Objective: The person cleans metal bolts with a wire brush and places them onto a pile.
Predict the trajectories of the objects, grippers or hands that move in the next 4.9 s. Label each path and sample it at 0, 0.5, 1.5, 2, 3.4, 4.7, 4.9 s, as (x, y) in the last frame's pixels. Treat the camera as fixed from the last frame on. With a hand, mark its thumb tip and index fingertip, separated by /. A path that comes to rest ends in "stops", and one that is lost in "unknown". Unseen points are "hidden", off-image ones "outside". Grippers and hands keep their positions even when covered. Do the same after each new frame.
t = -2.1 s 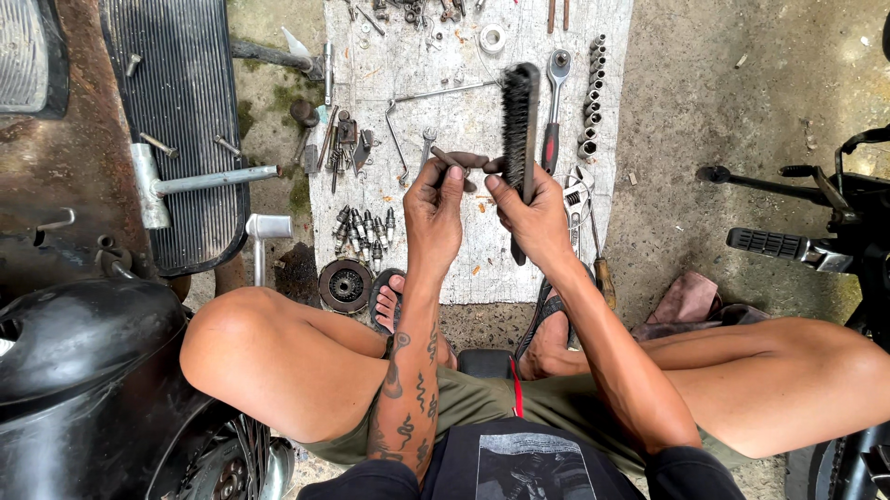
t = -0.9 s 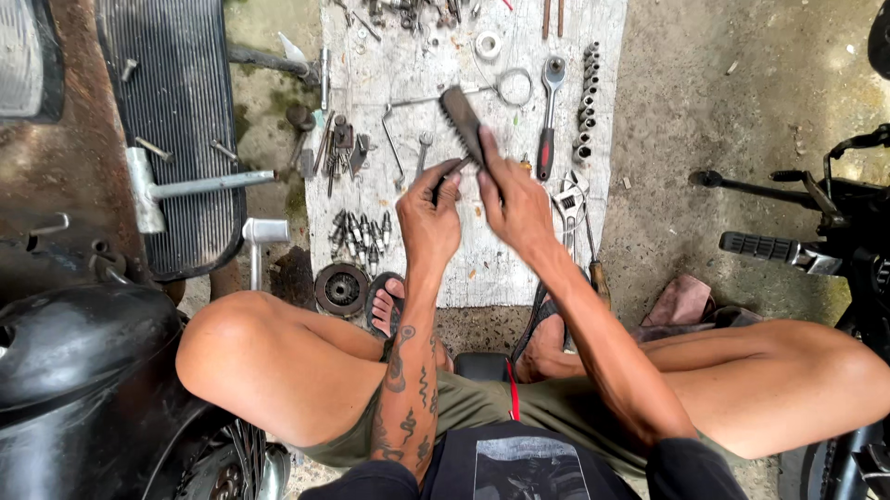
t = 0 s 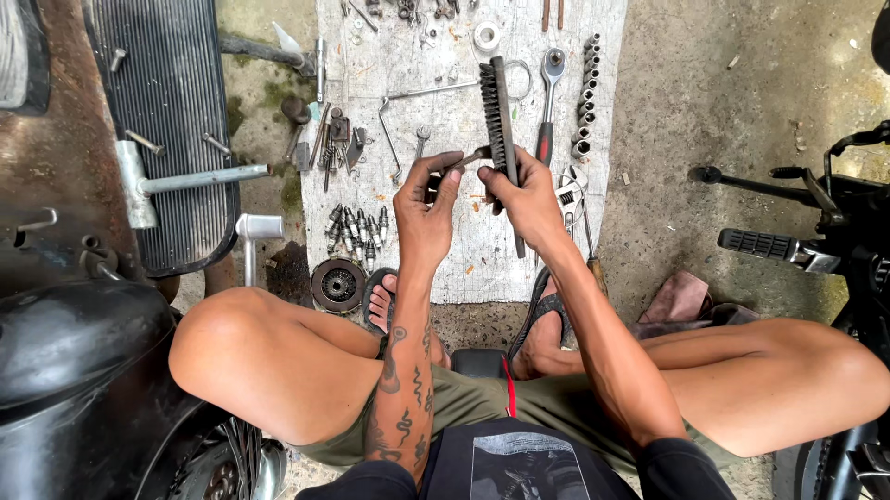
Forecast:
wire brush: (508, 153) (508, 159) (488, 176) (526, 141) (475, 145) (471, 159) (470, 117)
metal bolt: (466, 160) (463, 159) (455, 156) (477, 162) (460, 159) (427, 140) (459, 155)
left hand: (453, 166)/(459, 150) (454, 167)/(458, 152) (442, 164)/(453, 164) (459, 167)/(459, 159) (452, 166)/(465, 160) (424, 148)/(437, 140) (448, 159)/(464, 149)
right hand: (483, 169)/(487, 152) (489, 170)/(482, 163) (488, 202)/(470, 169) (500, 151)/(499, 149) (489, 175)/(490, 123) (482, 194)/(475, 143) (492, 171)/(492, 117)

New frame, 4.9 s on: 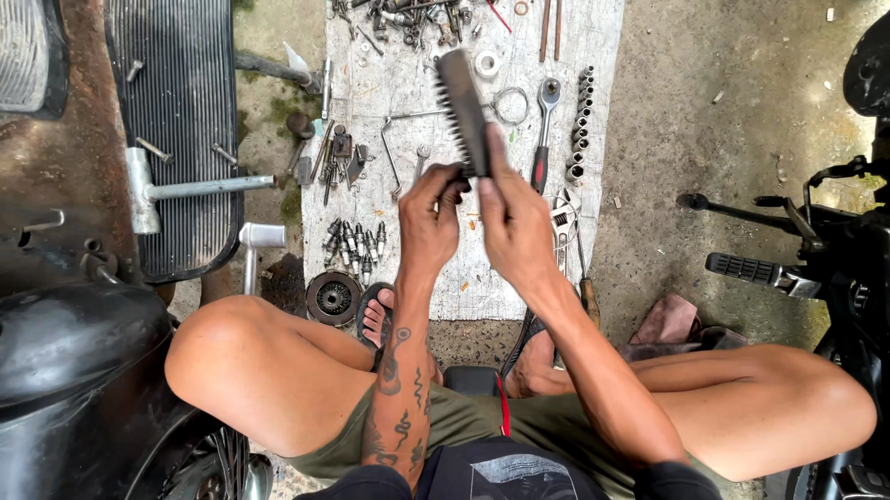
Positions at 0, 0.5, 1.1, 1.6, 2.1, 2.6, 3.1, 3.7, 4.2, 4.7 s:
wire brush: (473, 136) (462, 178) (467, 173) (493, 146) (465, 155) (474, 145) (475, 149) (497, 158) (469, 159) (512, 179)
metal bolt: (460, 172) (422, 152) (437, 174) (458, 181) (452, 180) (461, 180) (464, 181) (450, 167) (456, 167) (460, 180)
left hand: (450, 176)/(466, 167) (424, 162)/(438, 152) (430, 183)/(443, 172) (445, 179)/(464, 172) (446, 179)/(465, 179) (450, 183)/(469, 189) (460, 178)/(476, 182) (434, 169)/(457, 168) (449, 171)/(469, 174) (457, 179)/(470, 165)
right hand: (492, 187)/(494, 137) (478, 208)/(475, 165) (473, 209)/(470, 169) (499, 190)/(505, 142) (482, 191)/(481, 151) (494, 185)/(491, 136) (482, 185)/(487, 139) (507, 198)/(508, 153) (487, 201)/(488, 159) (514, 193)/(515, 154)

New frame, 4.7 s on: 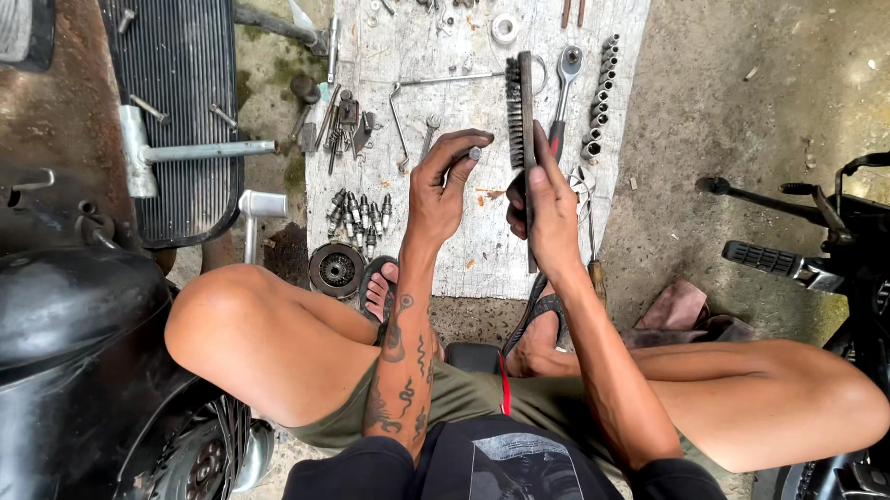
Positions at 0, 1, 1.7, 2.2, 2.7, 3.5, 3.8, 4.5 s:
wire brush: (528, 156) (512, 149) (501, 130) (541, 141) (559, 120) (550, 126) (554, 127) (477, 133)
metal bolt: (473, 154) (453, 147) (471, 149) (477, 151) (496, 156) (495, 162) (506, 173) (461, 153)
left hand: (470, 153)/(485, 139) (444, 149)/(451, 137) (473, 156)/(466, 126) (465, 158)/(461, 129) (487, 169)/(483, 134) (478, 170)/(491, 132) (514, 198)/(495, 129) (457, 152)/(455, 152)
right hand: (529, 171)/(533, 128) (520, 165)/(519, 125) (493, 165)/(519, 114) (503, 162)/(511, 142) (520, 138)/(525, 123) (513, 142)/(519, 137) (515, 142)/(523, 138) (487, 170)/(483, 119)

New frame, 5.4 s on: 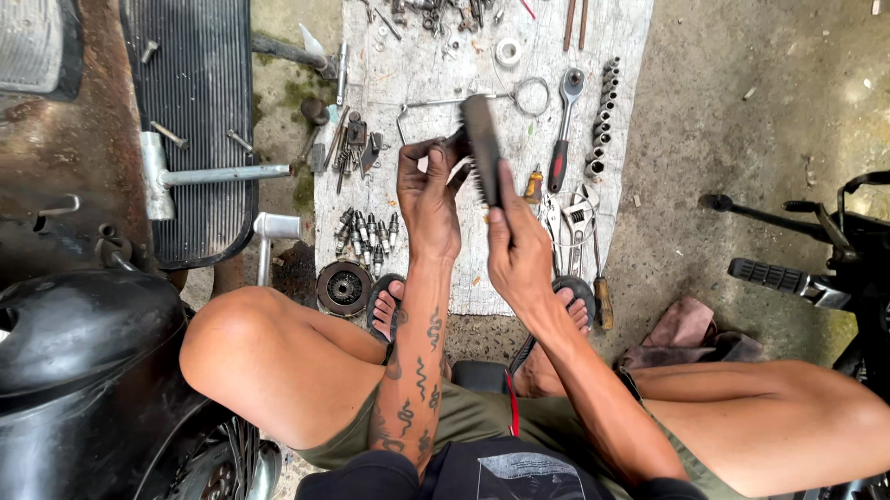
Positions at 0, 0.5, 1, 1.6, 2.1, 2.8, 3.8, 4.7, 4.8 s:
wire brush: (489, 176) (488, 184) (504, 141) (508, 144) (506, 182) (553, 148) (549, 150) (497, 141) (489, 162)
metal bolt: (451, 143) (449, 149) (483, 171) (488, 170) (464, 152) (490, 164) (490, 173) (475, 170) (459, 154)
left hand: (441, 149)/(439, 150) (437, 156)/(436, 155) (484, 181)/(480, 174) (482, 175)/(481, 171) (452, 157)/(450, 156) (471, 168)/(477, 153) (490, 196)/(482, 145) (470, 179)/(468, 171) (453, 165)/(455, 156)
right hand: (493, 208)/(492, 163) (496, 210)/(494, 165) (509, 173)/(536, 117) (511, 187)/(515, 137) (508, 213)/(511, 166) (515, 158)/(520, 185) (510, 170)/(517, 185) (503, 189)/(511, 139) (503, 200)/(508, 150)

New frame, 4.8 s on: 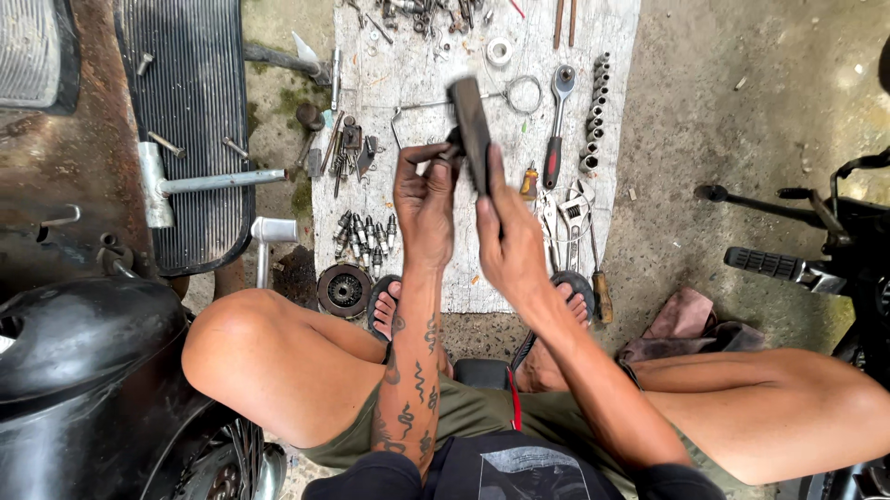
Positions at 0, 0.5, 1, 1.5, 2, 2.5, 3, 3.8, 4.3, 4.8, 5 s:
wire brush: (480, 160) (490, 161) (491, 144) (486, 160) (479, 162) (484, 171) (480, 160) (476, 161) (484, 146) (477, 209) (518, 172)
metal bolt: (451, 153) (461, 157) (466, 159) (456, 146) (456, 155) (456, 159) (452, 154) (449, 158) (462, 162) (438, 136) (451, 149)
left hand: (444, 165)/(447, 156) (460, 163)/(462, 150) (454, 159)/(458, 149) (450, 150)/(454, 138) (455, 163)/(455, 158) (457, 157)/(452, 158) (451, 159)/(449, 157) (442, 158)/(440, 159) (459, 165)/(453, 166) (422, 144)/(418, 148) (425, 154)/(432, 153)
right hand: (495, 197)/(498, 148) (492, 193)/(506, 138) (490, 178)/(497, 126) (489, 192)/(500, 143) (483, 198)/(495, 147) (490, 201)/(495, 152) (485, 189)/(492, 137) (482, 193)/(484, 144) (485, 184)/(494, 130) (481, 233)/(484, 187) (519, 201)/(533, 149)

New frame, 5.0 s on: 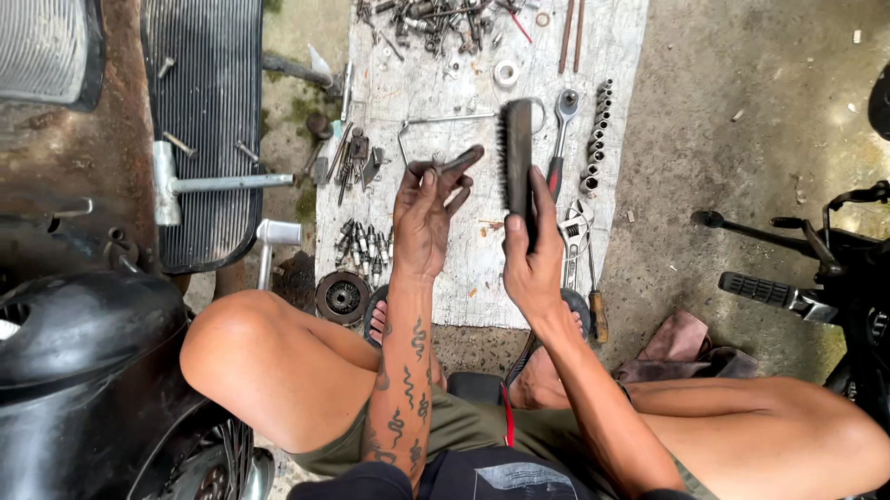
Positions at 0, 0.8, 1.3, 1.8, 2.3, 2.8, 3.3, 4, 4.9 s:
wire brush: (519, 187) (478, 192) (510, 175) (511, 180) (478, 178) (480, 173) (501, 167) (479, 173) (522, 160)
metal bolt: (455, 162) (454, 168) (473, 184) (476, 187) (459, 179) (459, 172) (465, 170) (461, 179) (465, 182)
left hand: (430, 167)/(437, 166) (451, 173)/(449, 177) (450, 183)/(456, 176) (457, 189)/(472, 180) (454, 183)/(452, 183) (450, 171)/(449, 177) (451, 170)/(457, 173) (450, 175)/(454, 175) (439, 185)/(450, 183)
right hand: (519, 216)/(534, 166) (478, 223)/(492, 176) (492, 189)/(491, 185) (493, 194)/(497, 188) (480, 218)/(490, 164) (481, 213)/(491, 157) (495, 203)/(523, 148) (481, 213)/(491, 165) (495, 197)/(521, 158)

